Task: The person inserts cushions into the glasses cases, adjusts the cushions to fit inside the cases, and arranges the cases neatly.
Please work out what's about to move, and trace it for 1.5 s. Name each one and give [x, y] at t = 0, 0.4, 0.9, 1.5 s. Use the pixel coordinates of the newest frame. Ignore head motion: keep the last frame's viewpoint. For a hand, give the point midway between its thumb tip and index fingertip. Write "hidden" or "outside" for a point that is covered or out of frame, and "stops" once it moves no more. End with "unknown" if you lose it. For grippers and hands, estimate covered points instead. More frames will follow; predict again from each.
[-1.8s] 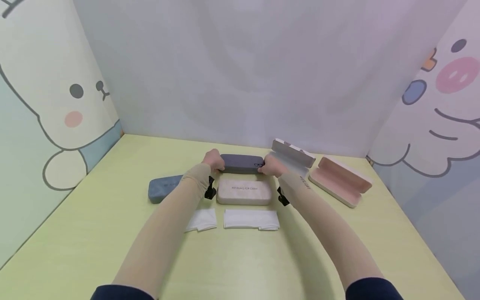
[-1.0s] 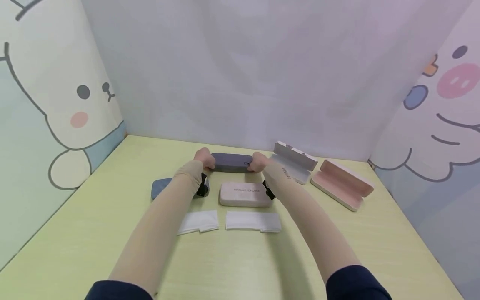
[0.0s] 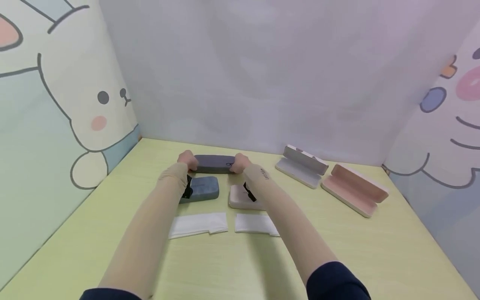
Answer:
dark gray glasses case: [215, 164] [200, 165] stops
left hand: [192, 166] [178, 169] [177, 170] [193, 143]
right hand: [232, 167] [219, 168] [218, 168] [237, 158]

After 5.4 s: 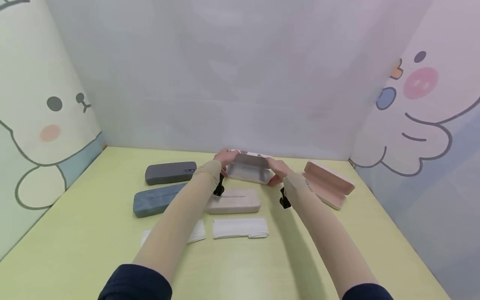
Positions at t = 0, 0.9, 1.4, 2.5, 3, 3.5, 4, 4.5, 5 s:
folded white cushion cloth: [192, 232] [192, 232] [192, 232] [192, 232] [192, 232] [192, 232] [192, 232] [192, 232] [181, 237]
left hand: [232, 151] [224, 156] [221, 156] [202, 143] [172, 156] [143, 180] [141, 221] [141, 235] [140, 241]
right hand: [272, 162] [261, 163] [261, 163] [253, 151] [224, 152] [188, 179] [187, 211] [193, 226] [198, 225]

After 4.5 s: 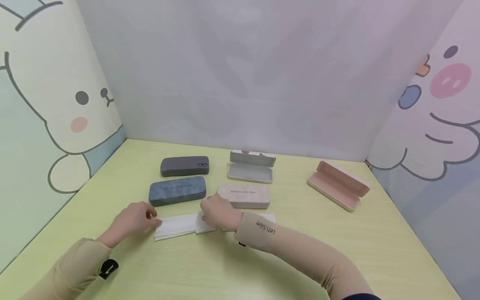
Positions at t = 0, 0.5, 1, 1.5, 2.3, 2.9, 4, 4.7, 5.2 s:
folded white cushion cloth: [185, 225] [183, 225] [182, 226] [189, 220] [230, 172] [245, 167] [248, 171] stops
left hand: [154, 223] [154, 229] [156, 228] [161, 222] [202, 168] [222, 160] [229, 161] [228, 162] [231, 156]
right hand: [203, 218] [207, 217] [212, 217] [217, 212] [256, 173] [270, 165] [270, 172] [270, 170] [273, 167]

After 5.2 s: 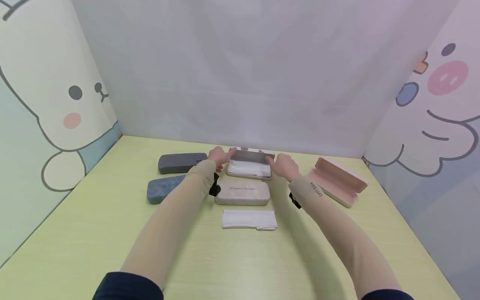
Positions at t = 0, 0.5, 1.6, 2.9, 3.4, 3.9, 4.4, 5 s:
left hand: [230, 153] [230, 150] [233, 157] [228, 165] [229, 167] [227, 164] [227, 169] [226, 161]
right hand: [272, 164] [273, 153] [267, 163] [268, 165] [270, 169] [268, 175] [265, 177] [263, 168]

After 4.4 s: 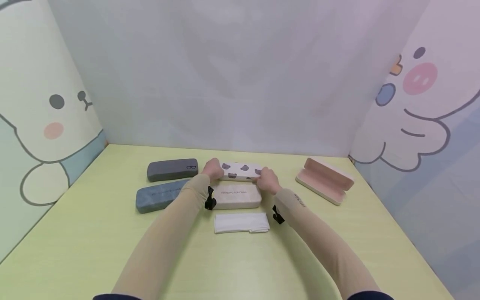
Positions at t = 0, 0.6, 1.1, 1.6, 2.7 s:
white patterned glasses case: [241, 171] [239, 166] [238, 162] stops
left hand: [219, 173] [217, 166] [218, 163] [219, 160] [219, 143]
right hand: [256, 180] [254, 171] [252, 168] [251, 166] [270, 151]

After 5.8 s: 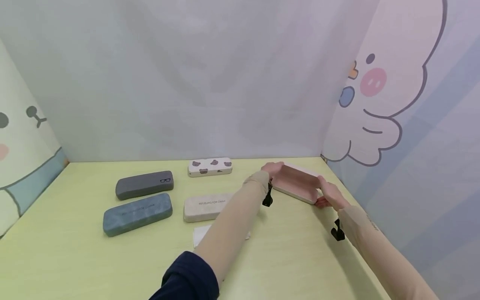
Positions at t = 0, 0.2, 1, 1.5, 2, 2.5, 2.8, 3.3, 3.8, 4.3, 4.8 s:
open pink glasses case: [295, 183] [291, 182] [268, 180] [255, 179] stops
folded white cushion cloth: [202, 235] [202, 235] [202, 235] [202, 235] [202, 235] [202, 235] [202, 235] [202, 235] [202, 235] [222, 232] [223, 232]
left hand: [283, 164] [277, 165] [253, 166] [239, 166] [235, 160] [213, 157] [210, 172] [198, 214] [194, 239] [195, 241] [198, 237]
right hand: [323, 183] [318, 181] [292, 177] [278, 174] [280, 171] [286, 159] [270, 166] [256, 204] [250, 226] [246, 231] [247, 232]

